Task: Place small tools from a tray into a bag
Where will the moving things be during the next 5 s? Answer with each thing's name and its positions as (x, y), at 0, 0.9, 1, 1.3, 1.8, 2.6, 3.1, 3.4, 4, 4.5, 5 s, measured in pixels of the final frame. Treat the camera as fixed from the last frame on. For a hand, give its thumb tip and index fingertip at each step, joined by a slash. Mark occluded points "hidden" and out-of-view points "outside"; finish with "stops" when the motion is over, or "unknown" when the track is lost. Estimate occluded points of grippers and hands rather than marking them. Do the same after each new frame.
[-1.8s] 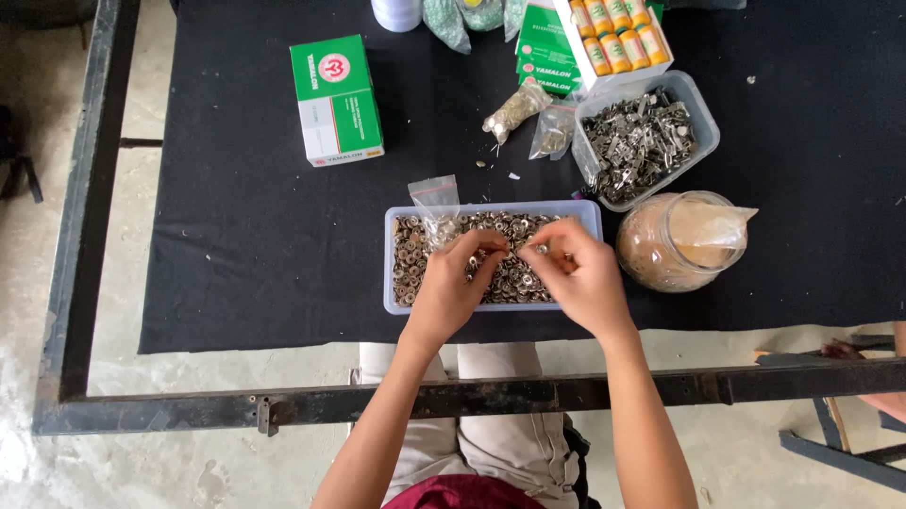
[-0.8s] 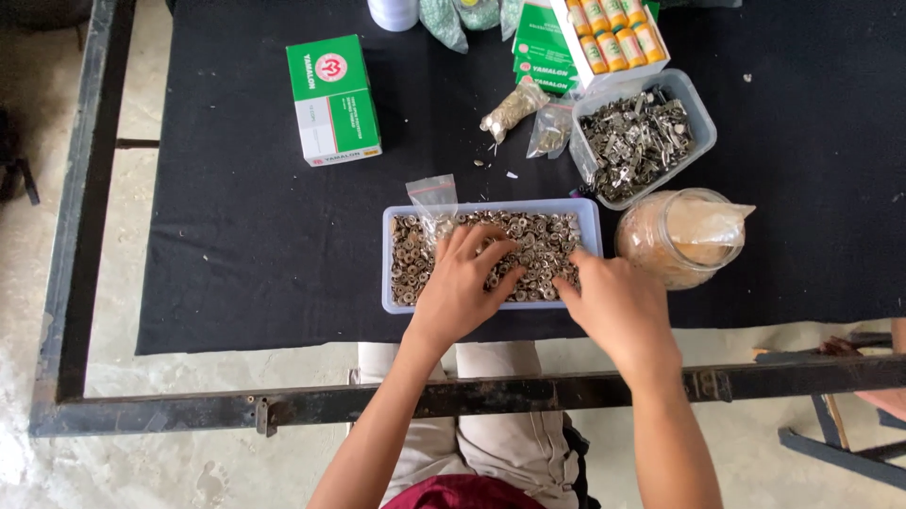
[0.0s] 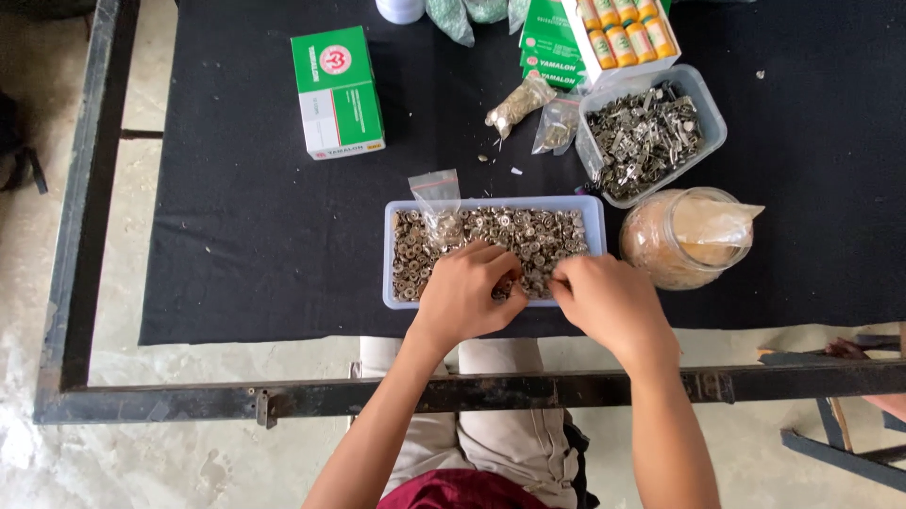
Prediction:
left hand: (515, 285)/(515, 281) (450, 258)/(451, 253) (453, 274)/(441, 261) (455, 277)/(450, 260) (494, 245)/(499, 228) (497, 255)/(502, 242) (503, 243)/(504, 239) (506, 247)/(509, 240) (506, 248)/(511, 239) (502, 247)/(513, 232) (506, 246)/(515, 231)
right hand: (559, 285)/(568, 308) (534, 274)/(537, 269) (535, 273)/(537, 264) (529, 268)/(525, 258) (532, 262)/(527, 255) (579, 227)/(555, 213) (551, 235)/(549, 231) (545, 235)/(546, 233) (536, 237)/(539, 235) (520, 249)/(519, 246) (521, 255)/(519, 259)

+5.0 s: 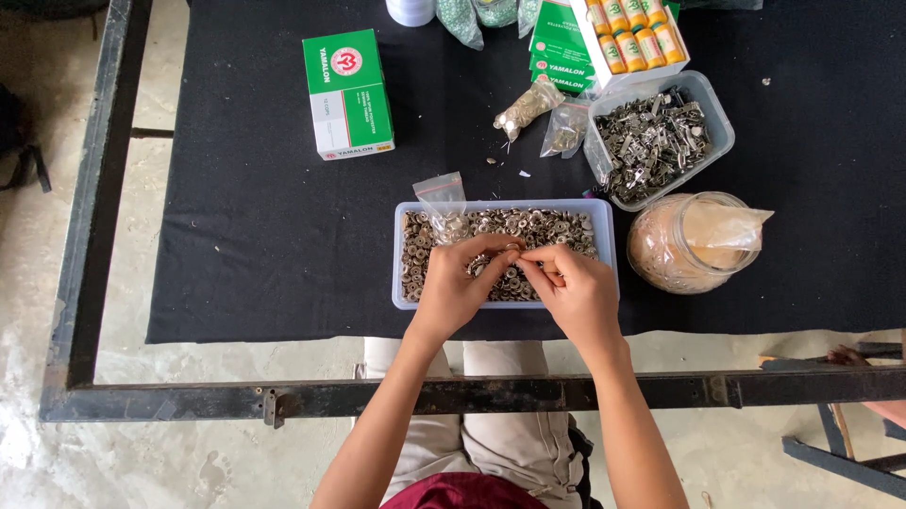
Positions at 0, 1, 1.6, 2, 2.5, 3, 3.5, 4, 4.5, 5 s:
small clear zip bag with red stripe: (443, 205) (443, 205) (443, 205) (443, 205) (443, 205) (443, 205) (443, 205) (448, 217) (464, 232) (467, 248)
handful of metal snap fasteners: hidden hidden (567, 260) (556, 258) (543, 256) (546, 251) (549, 246) (553, 241) (537, 247) (540, 243)
left hand: (512, 249)/(521, 235) (506, 247)/(516, 232) (504, 246)/(511, 232) (508, 247)/(515, 233) (515, 251)/(506, 215) (480, 248)/(495, 246) (482, 252)/(501, 240) (472, 231)/(426, 178) (464, 223)/(471, 217) (510, 248)/(473, 214)
right hand: (526, 259)/(525, 263) (517, 260)/(515, 244) (526, 253)/(525, 242) (547, 234)/(518, 232) (549, 225)/(531, 215) (521, 285)/(515, 285) (521, 278)/(515, 269) (565, 249)/(532, 213) (544, 240)/(518, 224) (541, 253)/(518, 220)

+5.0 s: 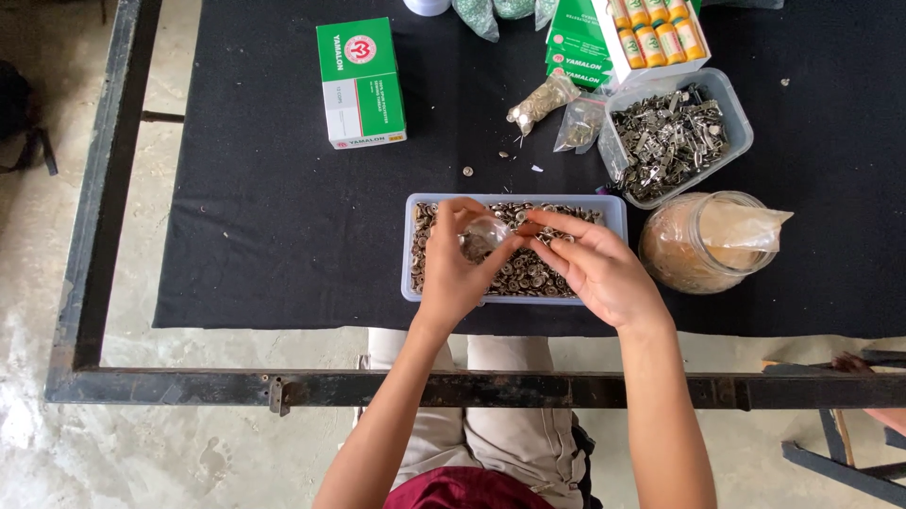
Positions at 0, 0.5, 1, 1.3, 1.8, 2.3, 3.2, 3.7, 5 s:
small clear zip bag with red stripe: (481, 238) (490, 232) (498, 254) (499, 257) (496, 258) (492, 260) (491, 259) (494, 264) (496, 264)
left hand: (522, 241)/(485, 205) (513, 243)/(496, 202) (535, 259)/(532, 235) (535, 255)/(533, 236) (523, 246)/(527, 236) (521, 246)/(524, 237) (518, 243)/(526, 234) (532, 253)/(535, 232) (523, 249)/(526, 241)

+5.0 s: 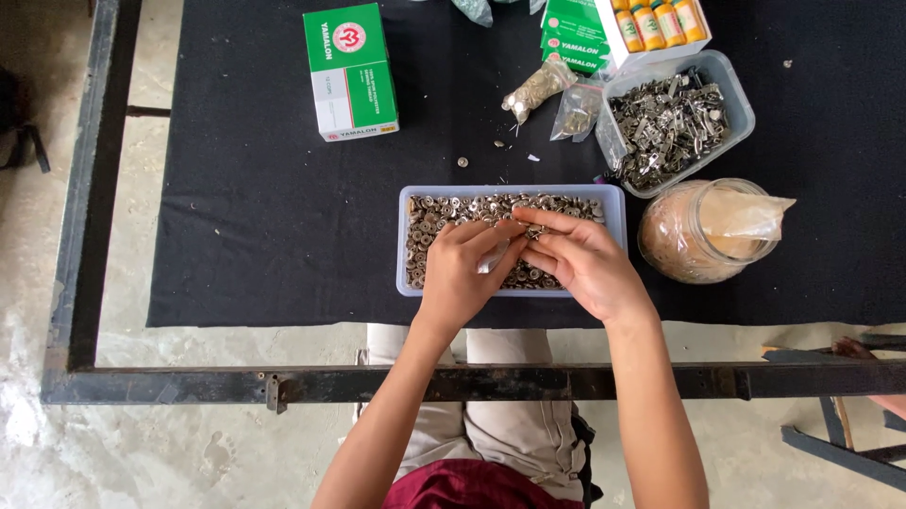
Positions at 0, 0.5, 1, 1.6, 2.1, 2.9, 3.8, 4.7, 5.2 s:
small clear zip bag with red stripe: (490, 259) (489, 256) (487, 231) (501, 237) (497, 240) (505, 243) (489, 246) (500, 248) (490, 250)
left hand: (519, 241)/(521, 233) (516, 242)/(528, 235) (514, 235)/(502, 181) (526, 259)/(512, 193) (529, 252)/(519, 217) (524, 253)/(524, 220) (523, 249)/(522, 218) (500, 228)/(524, 220) (524, 261)/(522, 219)
right hand: (540, 238)/(517, 210) (538, 238)/(516, 212) (547, 241)/(521, 206) (544, 234)/(528, 206) (542, 237)/(527, 209) (536, 240)/(507, 223) (528, 244)/(513, 229) (530, 242)/(512, 224) (525, 237)/(512, 217)

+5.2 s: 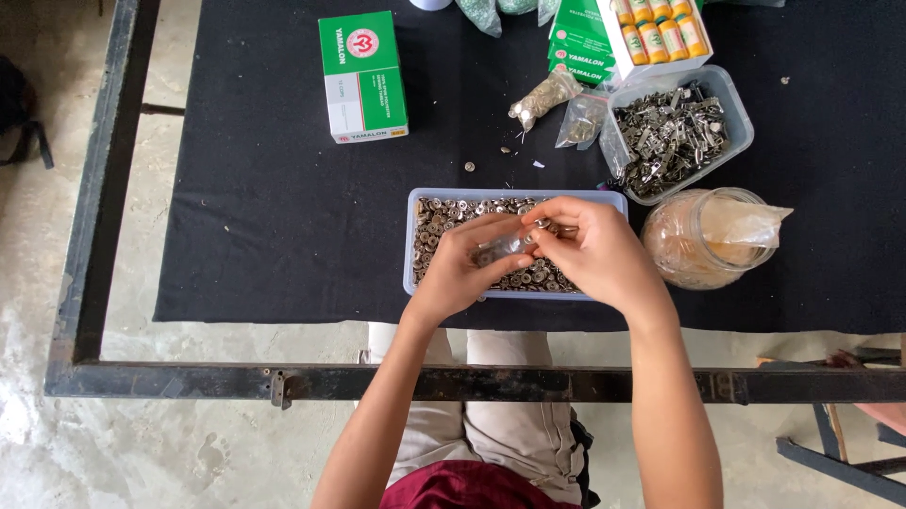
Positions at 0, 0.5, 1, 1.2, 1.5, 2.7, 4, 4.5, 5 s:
small clear zip bag with red stripe: (501, 249) (496, 247) (500, 246) (504, 250) (505, 247) (501, 242) (486, 230) (444, 213) (448, 206)
handful of metal snap fasteners: (548, 226) (544, 231) (548, 235) (551, 236) (551, 237) (512, 238) hidden hidden hidden
left hand: (534, 260)/(533, 220) (534, 261)/(527, 221) (535, 256)/(530, 224) (541, 278)/(532, 222) (537, 270)/(526, 225) (529, 261)/(517, 217) (485, 214)/(498, 215) (466, 218)/(446, 198) (448, 199)/(454, 190)
right hand: (534, 237)/(522, 218) (523, 236)/(519, 223) (523, 246)/(521, 230) (521, 242)/(523, 234) (526, 238)/(517, 228) (528, 233)/(511, 198) (538, 243)/(516, 225) (548, 245)/(546, 237) (517, 250)/(513, 215)

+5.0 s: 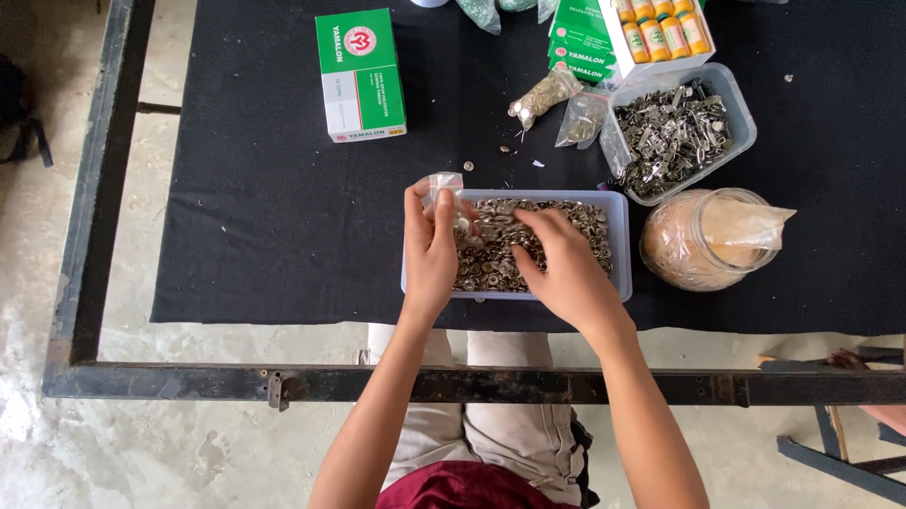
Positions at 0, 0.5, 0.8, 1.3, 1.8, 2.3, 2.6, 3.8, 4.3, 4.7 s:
small clear zip bag with red stripe: (447, 202) (450, 207) (456, 208) (485, 213) (496, 205) (494, 218) (493, 219) (493, 228) (497, 236) (494, 240)
left hand: (447, 195)/(453, 186) (467, 209)/(458, 186) (472, 213)/(464, 219) (490, 221)/(494, 211) (509, 219)/(514, 219) (511, 232)/(512, 215) (513, 234)/(516, 202) (516, 241)/(516, 214) (519, 254)/(519, 220) (521, 258)/(522, 217)
right hand: (516, 247)/(513, 211) (539, 239)/(527, 218) (556, 226)/(557, 206) (517, 242)/(531, 209) (511, 249)/(535, 212) (517, 246)/(537, 231) (525, 233)/(522, 224) (533, 225)/(526, 218) (526, 232)/(517, 217) (512, 246)/(508, 225)

